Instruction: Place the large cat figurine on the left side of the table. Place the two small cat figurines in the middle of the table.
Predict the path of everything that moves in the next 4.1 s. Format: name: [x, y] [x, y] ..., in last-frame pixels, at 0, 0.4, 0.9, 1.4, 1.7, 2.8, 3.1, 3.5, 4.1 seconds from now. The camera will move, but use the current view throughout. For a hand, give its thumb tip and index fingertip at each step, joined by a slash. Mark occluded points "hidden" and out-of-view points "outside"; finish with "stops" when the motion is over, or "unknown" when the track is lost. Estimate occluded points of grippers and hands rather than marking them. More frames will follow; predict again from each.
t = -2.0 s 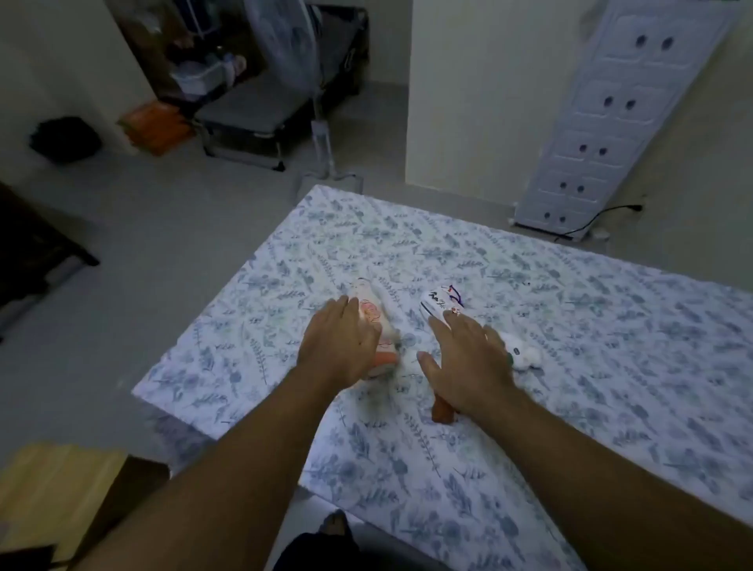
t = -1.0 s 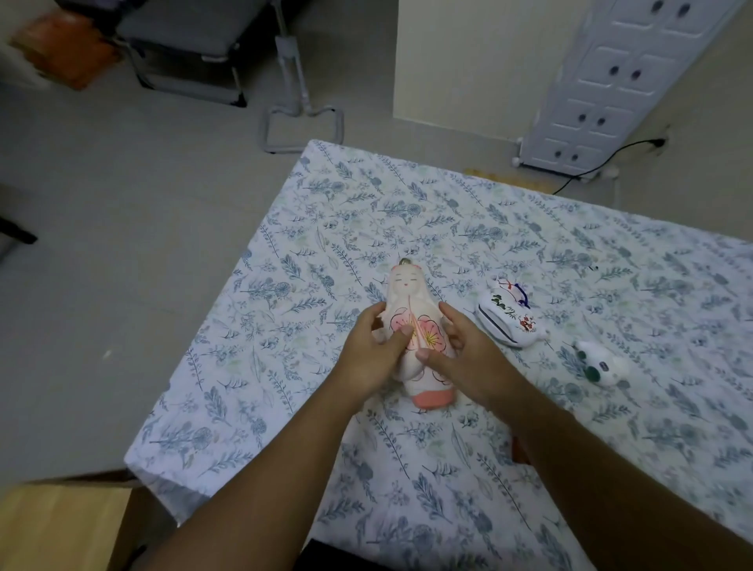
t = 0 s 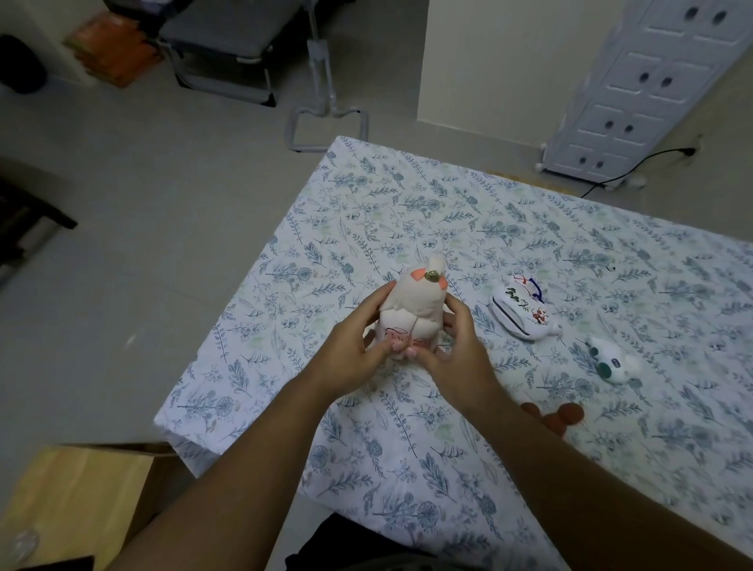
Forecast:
white figurine with blue ribbon: [522, 310] [522, 310] [522, 310] [522, 310] [541, 305] [542, 344] [552, 327] stops
small white figurine with green spots: [612, 360] [612, 360] [612, 360] [612, 360] [616, 356] [590, 364] [590, 349] [588, 351] [585, 354]
left hand: [397, 340]/[393, 286] [407, 343]/[388, 287] [522, 418]/[502, 361] [591, 355]/[567, 304] [568, 323]/[526, 277] [551, 366]/[537, 344] [565, 343]/[544, 328] [558, 360]/[550, 306] [553, 355]/[550, 306]
right hand: [409, 354]/[433, 297] [421, 351]/[437, 304] [563, 414]/[578, 370] [638, 385]/[655, 360] [611, 361]/[638, 345] [596, 381]/[597, 343] [581, 365]/[598, 330] [586, 369]/[602, 331] [581, 368]/[591, 333]

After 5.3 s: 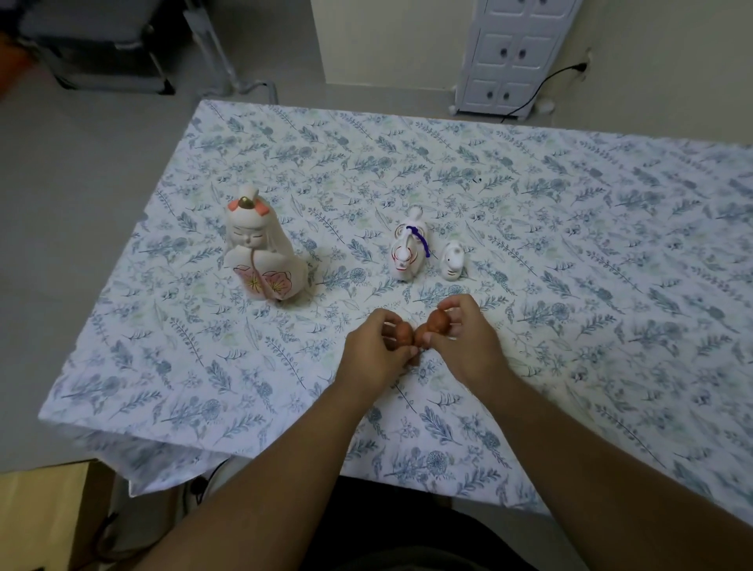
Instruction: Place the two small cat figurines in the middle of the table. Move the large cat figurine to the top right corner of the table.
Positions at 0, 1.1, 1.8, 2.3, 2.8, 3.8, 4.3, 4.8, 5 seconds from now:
large cream figurine with pink flowers: [261, 252] [261, 252] [261, 252] [274, 221] [530, 165] outside outside outside outside
left hand: [412, 352]/[402, 330] [397, 338]/[392, 307] [252, 277]/[209, 235] [258, 235]/[245, 183] [566, 185]/[586, 99] outside outside outside outside
right hand: [427, 339]/[440, 309] [421, 351]/[433, 309] [264, 271]/[275, 223] [247, 229]/[259, 184] [557, 171]/[611, 100] outside outside outside outside

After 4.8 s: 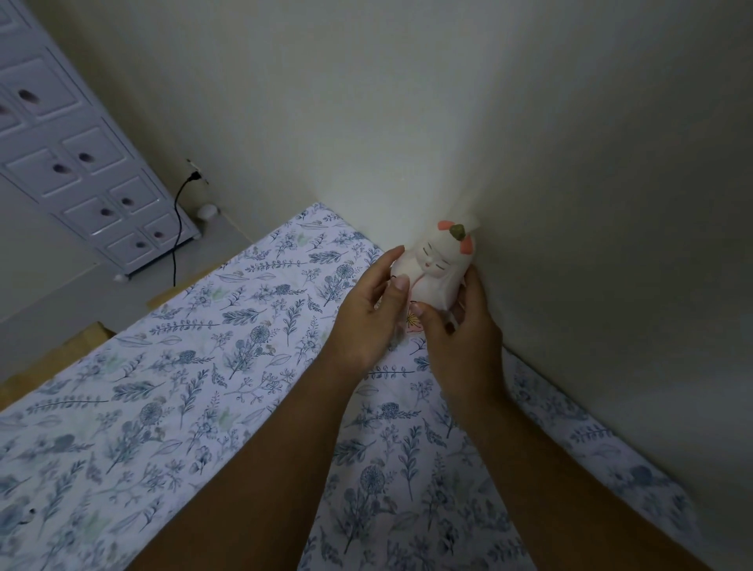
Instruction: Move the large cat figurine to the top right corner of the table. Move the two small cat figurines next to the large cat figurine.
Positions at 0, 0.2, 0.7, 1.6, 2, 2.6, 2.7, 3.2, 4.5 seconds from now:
white figurine with blue ribbon: outside outside outside outside outside [409, 442] [447, 401] [468, 358] [467, 353]
small white figurine with green spots: outside outside outside outside outside [468, 438] [500, 415] [505, 395] [503, 396]
left hand: [400, 280]/[399, 251] [400, 282]/[396, 254] [349, 368]/[326, 318] outside outside [405, 491]/[398, 418] [434, 443]/[437, 398] [466, 388]/[466, 361] [462, 409]/[448, 363]
right hand: [416, 304]/[460, 256] [418, 305]/[460, 257] [404, 358]/[437, 316] outside outside [451, 476]/[471, 415] [478, 448]/[498, 397] [484, 414]/[506, 372] [479, 417]/[510, 367]

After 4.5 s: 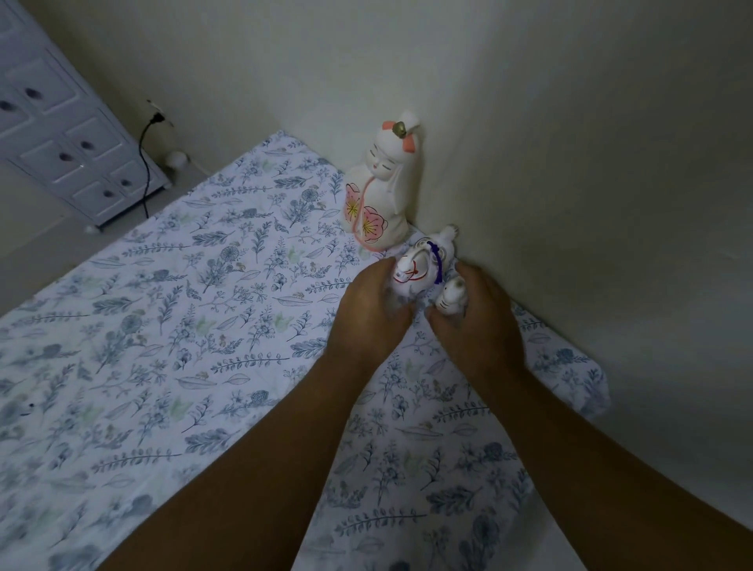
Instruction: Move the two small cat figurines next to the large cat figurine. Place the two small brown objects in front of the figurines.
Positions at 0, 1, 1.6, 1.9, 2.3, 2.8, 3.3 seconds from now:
small brown figurine: hidden outside [234, 533] [429, 376] [507, 308] stops
small brown figurine: hidden outside [300, 492] [481, 365] [535, 326] [528, 327] [528, 327]
left hand: [412, 302]/[401, 263] outside [251, 529]/[256, 502] [433, 372]/[439, 356] [499, 307]/[502, 304] [490, 312]/[510, 297] [494, 314]/[515, 284]
right hand: [428, 310]/[457, 267] outside [296, 503]/[297, 461] [468, 370]/[478, 339] [519, 323]/[525, 314] [518, 330]/[523, 327] [515, 328]/[522, 317]

